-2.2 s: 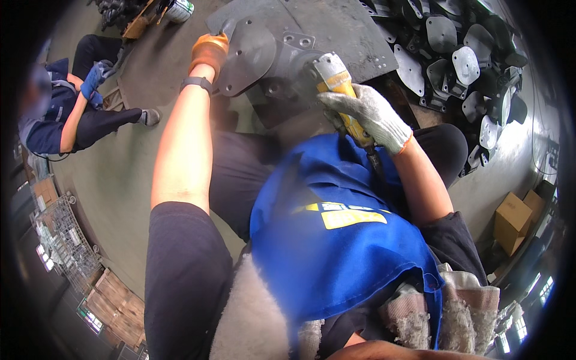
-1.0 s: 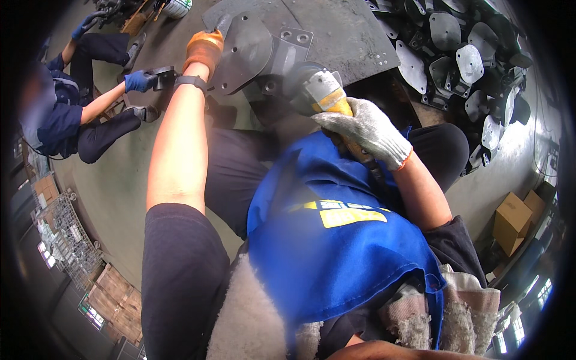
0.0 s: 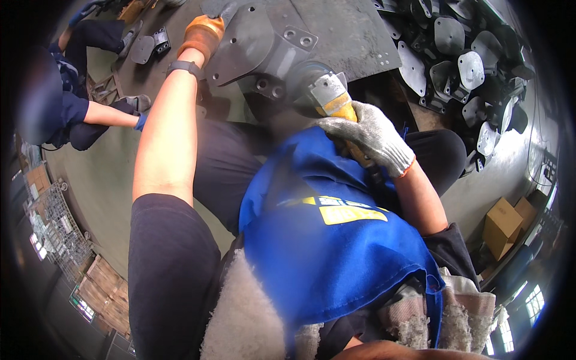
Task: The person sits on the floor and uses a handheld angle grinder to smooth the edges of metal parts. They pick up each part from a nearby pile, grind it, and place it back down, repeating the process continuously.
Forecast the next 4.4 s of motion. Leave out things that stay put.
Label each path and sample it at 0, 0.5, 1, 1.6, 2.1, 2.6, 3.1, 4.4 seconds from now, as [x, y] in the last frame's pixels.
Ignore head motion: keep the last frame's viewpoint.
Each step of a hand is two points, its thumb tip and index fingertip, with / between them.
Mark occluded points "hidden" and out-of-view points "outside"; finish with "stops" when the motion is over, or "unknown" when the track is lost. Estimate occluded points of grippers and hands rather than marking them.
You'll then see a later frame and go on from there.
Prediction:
yellow angle grinder: [337, 108] [338, 102] [335, 104] [328, 99] [338, 95] [344, 99] [330, 95] [335, 114]
right hand: [318, 124]/[328, 121] [317, 117]/[328, 119] [315, 120]/[327, 125] [311, 119]/[324, 123] [318, 109]/[329, 115] [326, 114]/[336, 120] [312, 112]/[325, 119] [318, 130]/[330, 134]

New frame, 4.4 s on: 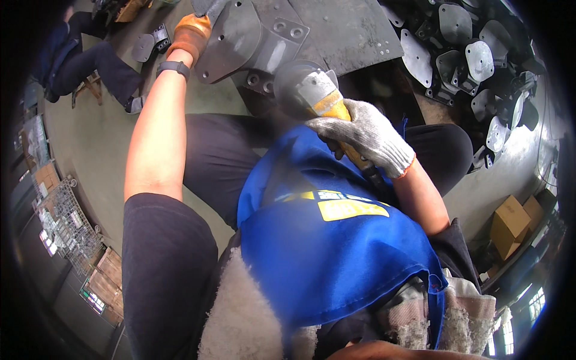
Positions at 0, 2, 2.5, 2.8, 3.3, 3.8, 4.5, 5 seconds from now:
yellow angle grinder: [330, 108] [349, 63] [355, 65] [360, 64] [374, 62] [384, 71] [390, 78] [342, 49]
gray metal bracket with holes: [243, 45] [144, 67] [192, 101] [198, 116] [195, 108] stops
gray metal bracket with holes: hidden [209, 53] [209, 53] [209, 53] [209, 53] [192, 60] [179, 63] [184, 62]
left hand: [208, 19]/[203, 21] [130, 67]/[127, 71] [176, 106]/[185, 108] [200, 132]/[208, 133] [220, 86]/[219, 87] [177, 72]/[176, 77] [203, 52]/[198, 44] [183, 89]/[190, 89]
right hand: [312, 125]/[326, 128] [333, 60]/[334, 66] [339, 66]/[340, 69] [348, 64]/[349, 65] [363, 77]/[367, 72] [365, 90]/[372, 77] [382, 86]/[386, 85] [315, 57]/[326, 67]

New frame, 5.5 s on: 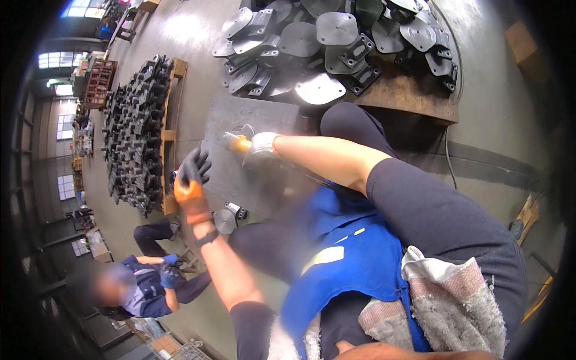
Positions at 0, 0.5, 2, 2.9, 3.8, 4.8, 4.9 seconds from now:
yellow angle grinder: [241, 144] [242, 112] [375, 10] [323, 28] [266, 144] [249, 167] [251, 167]
gray metal bracket with holes: [300, 40] [300, 40] [301, 42] [237, 109] [235, 175] [230, 177] [229, 179]
left hand: [188, 162]/[195, 152] [144, 96]/[154, 85] [298, 35]/[284, 33] [213, 109]/[212, 117] [211, 172]/[214, 175] [212, 166]/[218, 170] [211, 167]/[217, 170]
right hand: [248, 169]/[256, 163] [241, 135]/[247, 135] [379, 4]/[359, 1] [324, 21]/[307, 28] [266, 162]/[269, 158] [250, 182]/[258, 179] [252, 181]/[260, 178]

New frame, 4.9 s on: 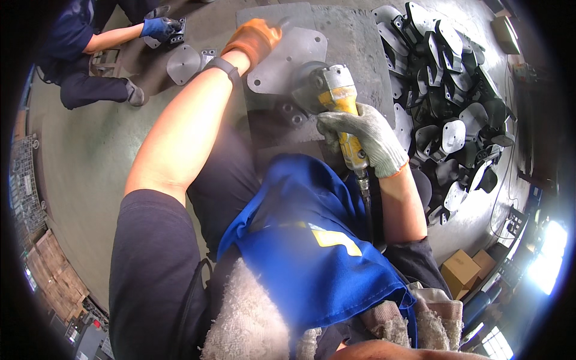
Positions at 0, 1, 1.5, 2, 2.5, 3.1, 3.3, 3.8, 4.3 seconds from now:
yellow angle grinder: [344, 110] [330, 113] [325, 124] [346, 141] [358, 144] [353, 133] [355, 136] [338, 140] [331, 144]
gray metal bracket with holes: [289, 66] [289, 65] [290, 65] [291, 66] [280, 63] stops
left hand: [283, 27]/[272, 33] [275, 29]/[263, 34] [279, 28]/[266, 32] [275, 29]/[267, 31] [249, 27]/[250, 22] [255, 32]/[254, 27] [256, 34]/[253, 29] [254, 37]/[250, 32] [253, 41]/[246, 37]
right hand: [326, 118]/[327, 122] [315, 116]/[313, 122] [312, 123]/[311, 130] [332, 145]/[330, 147] [347, 145]/[341, 147] [344, 133]/[336, 137] [343, 134]/[337, 138] [324, 144]/[326, 147] [315, 155]/[323, 164]

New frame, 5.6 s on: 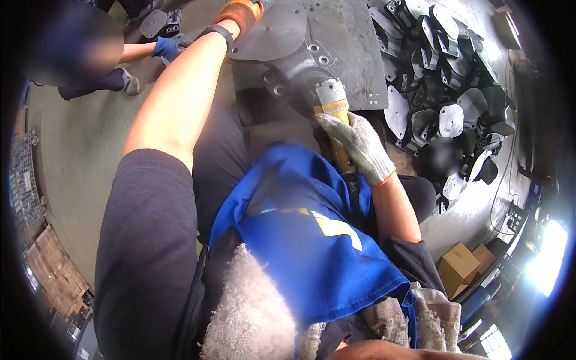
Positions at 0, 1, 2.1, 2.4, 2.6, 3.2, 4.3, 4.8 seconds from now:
yellow angle grinder: [335, 117] [339, 107] [333, 117] [329, 121] [331, 123] [368, 131] [330, 133] [355, 118]
left hand: [250, 22]/[245, 19] [253, 17]/[248, 14] [251, 15]/[246, 11] [251, 14]/[246, 10] [252, 13]/[246, 9] [252, 10]/[246, 6] [257, 7]/[252, 6] [231, 18]/[236, 13]
right hand: [317, 119]/[321, 125] [326, 110]/[324, 115] [316, 119]/[318, 127] [311, 124]/[317, 135] [312, 127]/[317, 138] [357, 127]/[349, 127] [317, 127]/[313, 136] [353, 112]/[344, 111]

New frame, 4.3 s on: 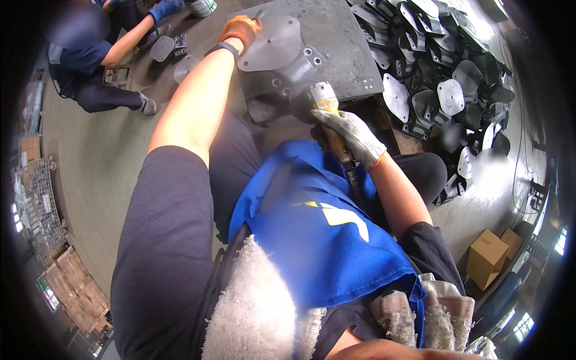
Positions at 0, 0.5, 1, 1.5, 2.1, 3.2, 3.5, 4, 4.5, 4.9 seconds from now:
yellow angle grinder: [328, 117] [349, 101] [350, 86] [351, 88] [353, 87] [348, 83] stops
gray metal bracket with holes: [277, 52] [265, 55] [179, 67] [219, 86] [213, 93] hidden hidden hidden hidden hidden
left hand: [249, 23]/[245, 23] [228, 37]/[232, 31] [186, 48]/[170, 56] [210, 90]/[208, 94] [159, 84]/[167, 82] [264, 28]/[268, 39] [270, 27]/[274, 35] [273, 28]/[274, 36] [279, 35]/[276, 39] [280, 39]/[272, 41]
right hand: [316, 113]/[315, 125] [347, 95]/[340, 98] [344, 78]/[339, 81] [341, 84]/[339, 92] [318, 66]/[321, 81] [375, 55]/[381, 63] [419, 162]/[416, 168] [395, 164]/[402, 171] [425, 118]/[435, 124] [425, 121]/[442, 128]

